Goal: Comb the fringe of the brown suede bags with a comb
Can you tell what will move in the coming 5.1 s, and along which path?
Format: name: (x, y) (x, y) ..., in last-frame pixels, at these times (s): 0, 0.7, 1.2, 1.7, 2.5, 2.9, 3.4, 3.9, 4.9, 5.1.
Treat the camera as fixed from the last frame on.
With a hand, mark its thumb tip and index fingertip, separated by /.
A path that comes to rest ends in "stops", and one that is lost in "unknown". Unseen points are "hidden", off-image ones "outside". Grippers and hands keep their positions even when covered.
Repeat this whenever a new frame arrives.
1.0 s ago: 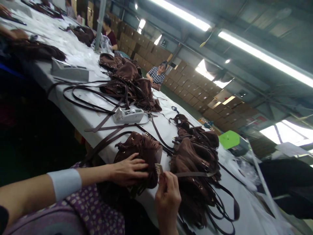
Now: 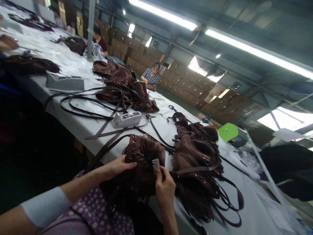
small pale comb: (156, 166) (178, 166) (157, 178) (151, 153) (125, 177) (153, 157) (148, 178) (153, 150) (138, 213) (146, 184)
brown suede fringed bag: (143, 163) (147, 159) (145, 149) (143, 144) (144, 143) (147, 143) (147, 143) (150, 146) (142, 143) (144, 145)
left hand: (138, 165)/(140, 159) (140, 153)/(142, 151) (135, 148)/(137, 144) (136, 135)/(138, 138) (138, 133)/(136, 134) (142, 143)/(142, 139) (146, 131)/(144, 130) (151, 134)/(149, 135) (138, 128)/(138, 127) (141, 132)/(141, 129)
right hand: (159, 169)/(158, 167) (177, 171)/(176, 167) (160, 180)/(157, 177) (158, 157)/(153, 151) (131, 188)/(126, 178) (162, 167)/(157, 156) (136, 177)/(133, 174) (155, 152)/(152, 148) (129, 213)/(126, 212) (151, 192)/(144, 184)

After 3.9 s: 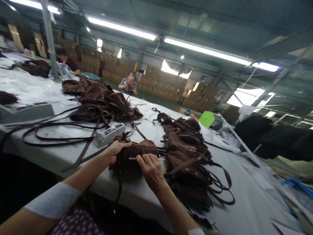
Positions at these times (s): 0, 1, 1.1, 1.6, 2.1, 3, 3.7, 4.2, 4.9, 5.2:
small pale comb: (139, 159) (141, 232) (141, 197) (147, 181) (147, 185) (145, 192) (145, 204) (147, 201) (149, 196) (152, 181)
brown suede fringed bag: (136, 156) (128, 154) (129, 157) (138, 163) (129, 138) (140, 146) (138, 152) (136, 158) (122, 163) (122, 161)
left hand: (134, 144)/(133, 145) (121, 141)/(121, 140) (123, 144)/(123, 142) (134, 150)/(134, 147) (123, 133)/(123, 131) (131, 131)/(129, 129) (129, 136)/(128, 135) (126, 139)/(127, 139) (110, 154)/(114, 151) (110, 154)/(113, 151)
right hand: (142, 161)/(138, 157) outside (147, 203)/(139, 198) (139, 183)/(135, 181) unknown

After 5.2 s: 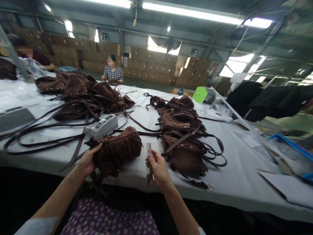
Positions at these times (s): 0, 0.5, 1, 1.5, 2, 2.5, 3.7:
small pale comb: (149, 162) (135, 148) (125, 172) (141, 151) (125, 184) hidden (138, 160)
brown suede fringed bag: (118, 150) (116, 151) (119, 156) (120, 160) (117, 161) (115, 150) (121, 163)
left hand: (103, 146)/(106, 142) (102, 142)/(94, 130) (125, 145)/(124, 145) (125, 146)/(126, 148) (125, 144)/(124, 149) (121, 131)/(122, 134) (132, 144)/(128, 149)
right hand: (148, 154)/(148, 150) (134, 150)/(136, 145) (129, 177)/(126, 173) (149, 156)/(141, 147) (136, 193)/(122, 181) unknown

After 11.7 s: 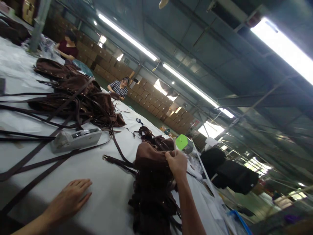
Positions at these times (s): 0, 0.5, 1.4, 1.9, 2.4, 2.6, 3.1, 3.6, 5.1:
small pale comb: (175, 148) (125, 145) (143, 186) (126, 218) (135, 214) outside (54, 203) hidden (47, 222)
brown suede fringed bag: (154, 163) (107, 189) (77, 187) (62, 223) (84, 212) (85, 208) (84, 203) (91, 202) (100, 193)
left hand: (91, 190)/(94, 181) (90, 207)/(89, 177) (84, 148)/(63, 160) (89, 176)/(88, 171) (107, 171)/(103, 168) (108, 169)/(103, 166) (107, 167)/(100, 164) (112, 160)/(105, 156) (115, 158)/(107, 158)
right hand: (167, 152)/(169, 155) (116, 163)/(119, 164) (123, 199)/(126, 181) outside/(111, 228) (128, 222)/(128, 213) outside (69, 205)/(54, 202) outside (60, 230)/(54, 224)

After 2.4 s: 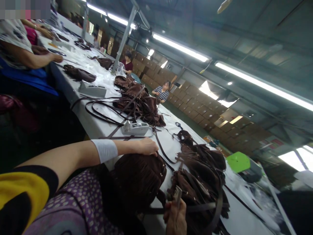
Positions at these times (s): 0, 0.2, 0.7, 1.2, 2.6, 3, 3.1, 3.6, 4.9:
small pale comb: (177, 198) (142, 183) (128, 162) hidden (122, 173) (135, 170) (142, 168) (126, 186) (129, 202)
brown suede fringed bag: (139, 178) (140, 175) (140, 171) (143, 172) (151, 170) (148, 166) (152, 165) (148, 164) (151, 159)
left hand: (156, 155)/(153, 153) (157, 154)/(153, 152) (157, 152)/(152, 150) (161, 148)/(155, 145) (164, 147)/(157, 146) (164, 144)/(157, 144) (168, 150)/(160, 148) (163, 146)/(154, 145) (161, 148)/(154, 147)
right hand: (172, 199)/(169, 195) (148, 189)/(142, 184) (135, 166)/(128, 161) (105, 212)/(103, 216) (127, 181)/(124, 176) unknown

